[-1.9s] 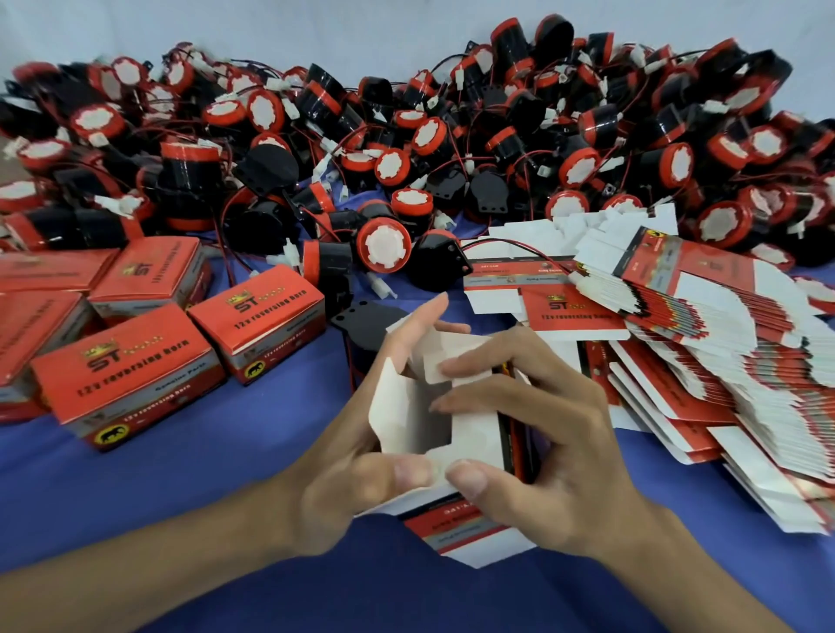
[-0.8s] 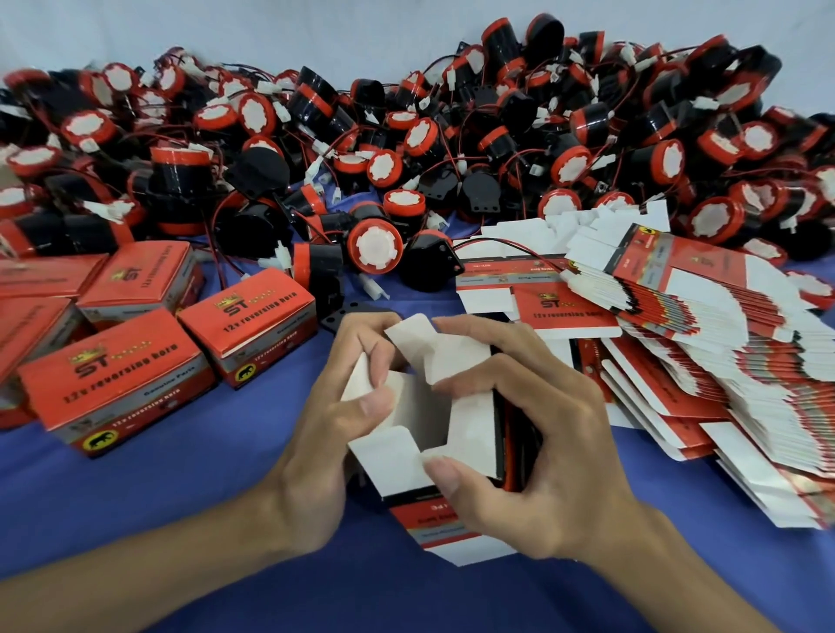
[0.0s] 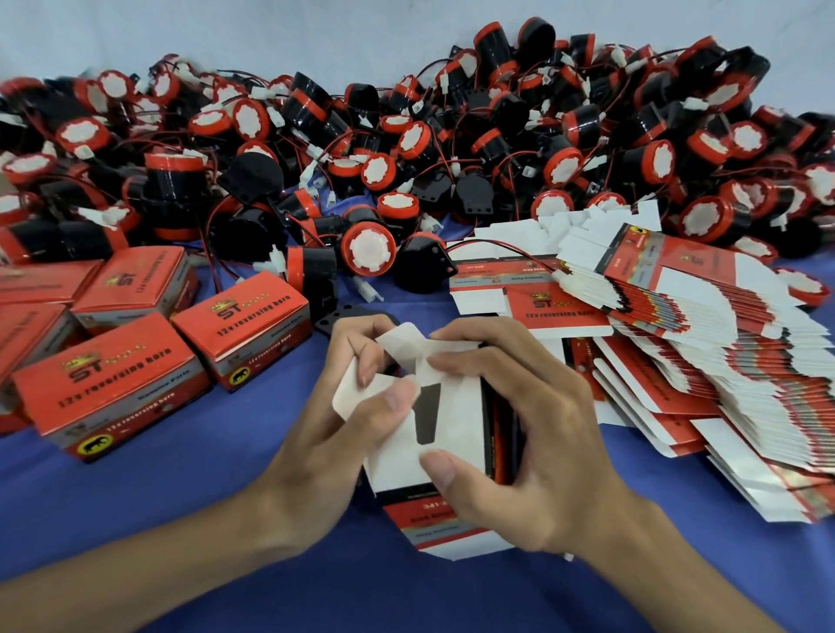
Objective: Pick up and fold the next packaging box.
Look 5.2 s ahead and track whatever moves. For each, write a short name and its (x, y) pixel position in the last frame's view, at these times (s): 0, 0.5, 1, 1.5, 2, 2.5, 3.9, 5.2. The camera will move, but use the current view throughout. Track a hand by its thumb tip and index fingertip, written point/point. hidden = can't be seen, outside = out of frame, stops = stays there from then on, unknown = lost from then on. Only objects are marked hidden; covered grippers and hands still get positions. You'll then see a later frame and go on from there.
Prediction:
red and white packaging box: (433, 444) (427, 447) (424, 455) (430, 463) (429, 450) (417, 456) (434, 357) (420, 360)
left hand: (407, 393)/(385, 371) (408, 400)/(378, 377) (396, 392)/(380, 388) (392, 387)/(358, 398) (424, 403)/(451, 332) (415, 458)/(452, 349) (429, 391)/(352, 321) (410, 376)/(374, 268)
right hand: (417, 432)/(430, 364) (401, 436)/(426, 389) (391, 468)/(393, 375) (424, 457)/(430, 403) (419, 431)/(433, 399) (403, 472)/(424, 384) (439, 386)/(438, 336) (428, 379)/(452, 281)

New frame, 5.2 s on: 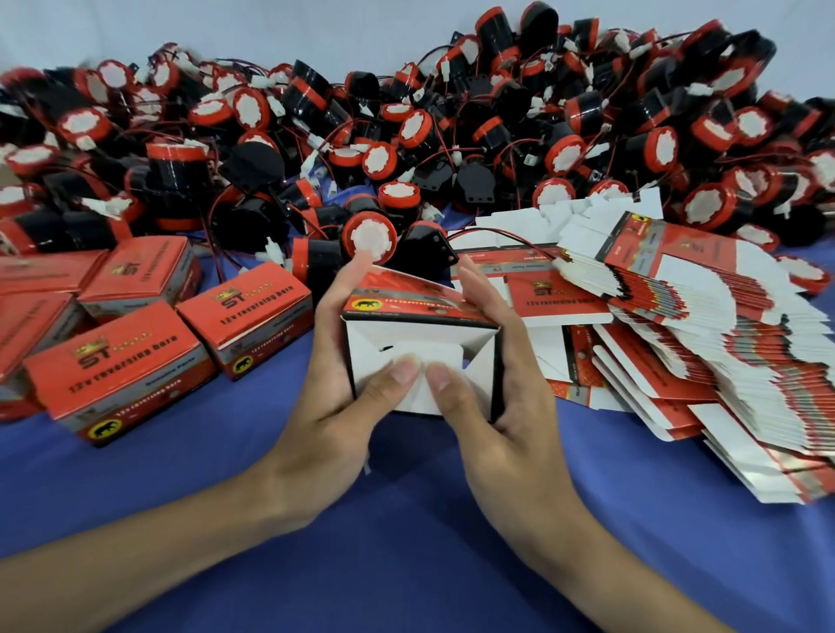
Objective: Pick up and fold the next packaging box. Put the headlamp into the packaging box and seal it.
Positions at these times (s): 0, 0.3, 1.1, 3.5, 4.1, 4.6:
red and white packaging box: (421, 346) (421, 343) (442, 345) hidden hidden (355, 460)
black and red headlamp with wire: (354, 314) (354, 314) (354, 314) (394, 324) (475, 316) (596, 305)
left hand: (411, 361)/(375, 255) (411, 362)/(378, 255) (395, 341)/(365, 289) unknown
right hand: (429, 364)/(453, 268) (430, 362)/(449, 269) (444, 360)/(464, 298) (375, 336)/(360, 268) unknown

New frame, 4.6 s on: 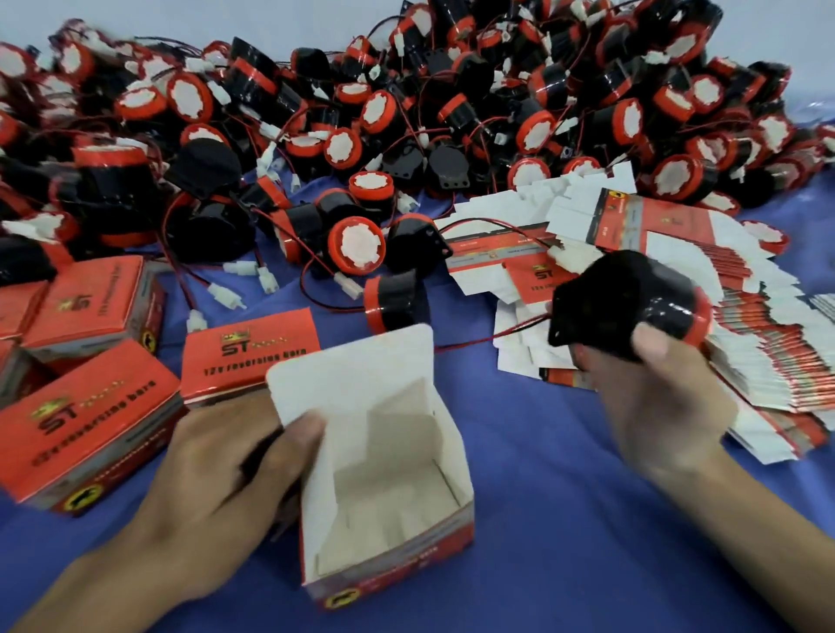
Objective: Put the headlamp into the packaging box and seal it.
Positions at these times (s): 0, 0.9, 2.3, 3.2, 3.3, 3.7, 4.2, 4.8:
red and white packaging box: (385, 489) (456, 480) (397, 454) (418, 450) (420, 451) (415, 447) (408, 440) (411, 431)
black and red headlamp with wire: (630, 308) (583, 361) (390, 446) (392, 461) (390, 462) (407, 441) (406, 452) (423, 435)
left hand: (324, 407)/(325, 435) (473, 587)/(481, 459) (396, 523)/(332, 446) (409, 504)/(377, 404) (408, 501)/(376, 400) (412, 502)/(385, 397) (418, 526)/(378, 407) (413, 513)/(368, 396)
right hand: (612, 344)/(576, 284) (549, 364)/(586, 252) (373, 479)/(368, 393) (568, 481)/(561, 380) (528, 405)/(551, 349) (422, 382)/(397, 367) (355, 476)/(382, 423) (398, 463)/(408, 413)

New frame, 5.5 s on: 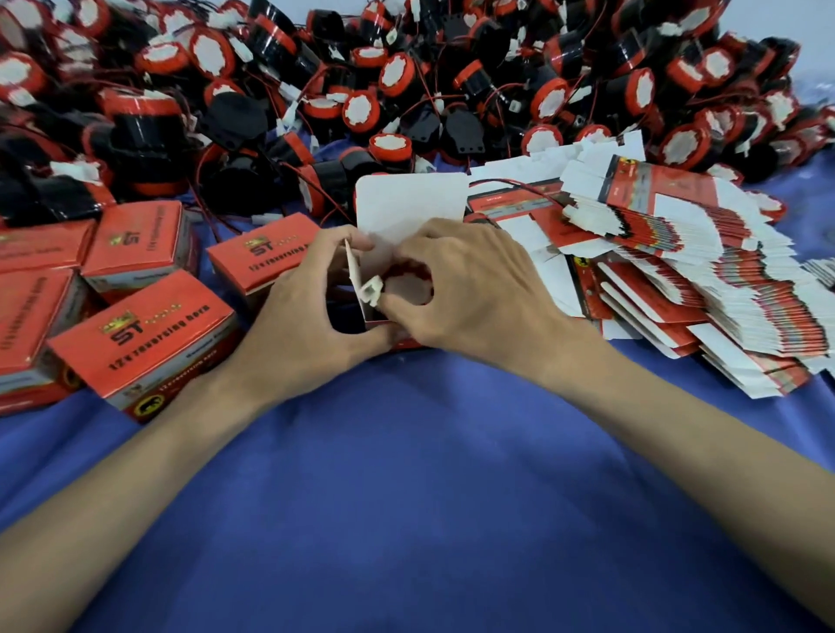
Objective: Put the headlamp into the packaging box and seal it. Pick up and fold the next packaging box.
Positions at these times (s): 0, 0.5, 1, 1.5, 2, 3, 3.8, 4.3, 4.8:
red and white packaging box: (407, 281) (410, 284) (412, 284) (415, 292) (415, 303) (409, 311) (383, 304) (232, 251) (236, 258)
left hand: (413, 332)/(378, 240) (428, 338)/(371, 194) (410, 331)/(368, 234) (412, 325)/(393, 235) (406, 292)/(396, 240) (404, 329)/(408, 264) (397, 312)/(393, 265) (307, 274)/(305, 279) (370, 314)/(380, 317)
right hand: (373, 283)/(394, 259) (388, 285)/(365, 283) (363, 303)/(385, 302) (385, 291)/(392, 283) (468, 237)/(460, 188) (442, 295)/(420, 263) (451, 290)/(432, 257) (536, 231)/(564, 221) (529, 251)/(524, 191)

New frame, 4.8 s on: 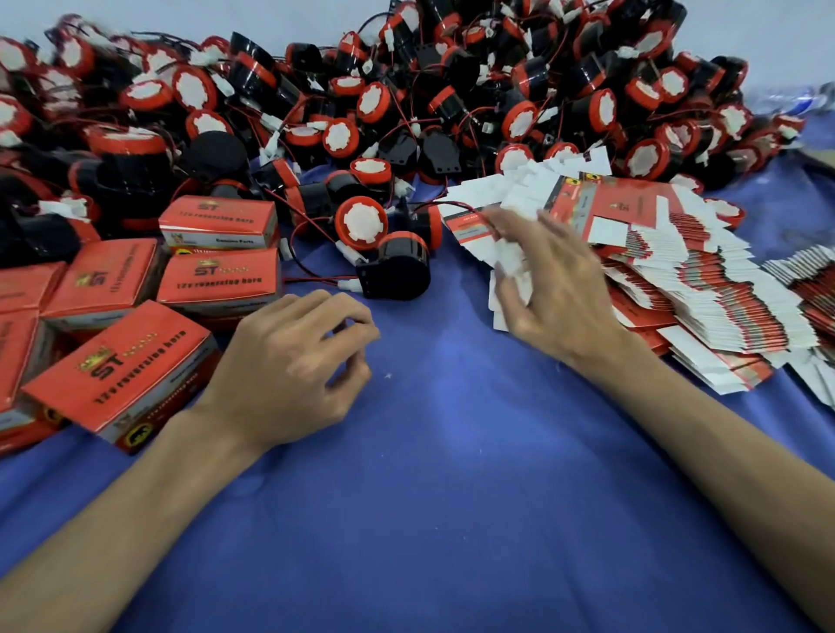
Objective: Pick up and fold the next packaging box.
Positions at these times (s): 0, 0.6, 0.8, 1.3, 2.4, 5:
red and white packaging box: (600, 209) (529, 238) (469, 275) (456, 298) (376, 335) (402, 386)
left hand: (354, 333)/(364, 336) (357, 339)/(366, 341) (360, 320)/(373, 283) (377, 336)/(377, 267) (339, 319)/(337, 338) unknown
right hand: (504, 265)/(494, 210) (520, 274)/(503, 241) (497, 267)/(456, 263) (519, 238)/(512, 221) (430, 296)/(419, 277) (386, 366)/(390, 252)

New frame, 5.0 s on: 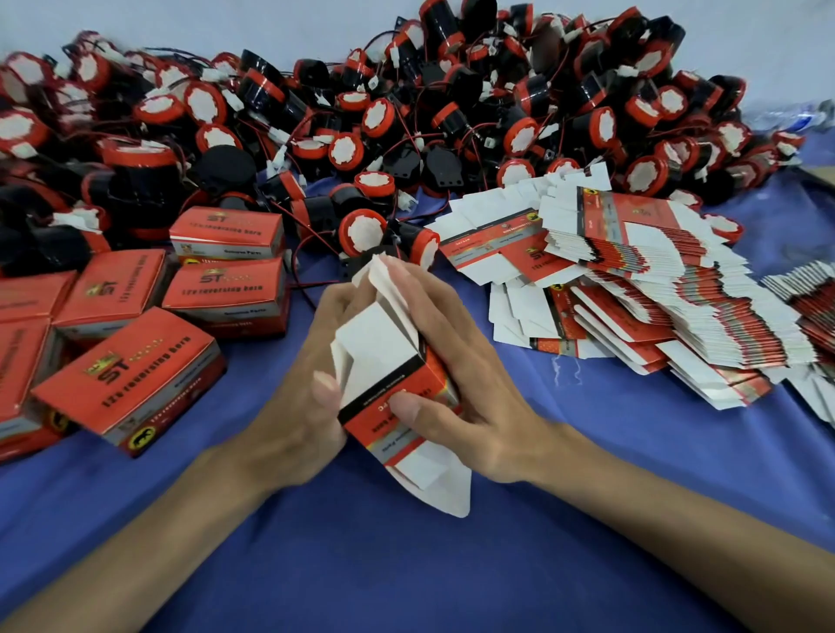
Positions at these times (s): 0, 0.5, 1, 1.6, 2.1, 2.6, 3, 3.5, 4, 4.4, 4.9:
red and white packaging box: (402, 398) (409, 395) (405, 393) (417, 374) (405, 389) (387, 342) (387, 343) (410, 363) (420, 375) (425, 379) (436, 396)
right hand: (387, 377)/(393, 266) (384, 381)/(398, 268) (380, 384)/(395, 262) (401, 338)/(416, 242) (383, 359)/(390, 262) (365, 313)/(379, 225) (362, 311)/(365, 232) (383, 347)/(389, 242) (385, 362)/(399, 268) (397, 359)/(405, 257) (420, 329)/(405, 260)

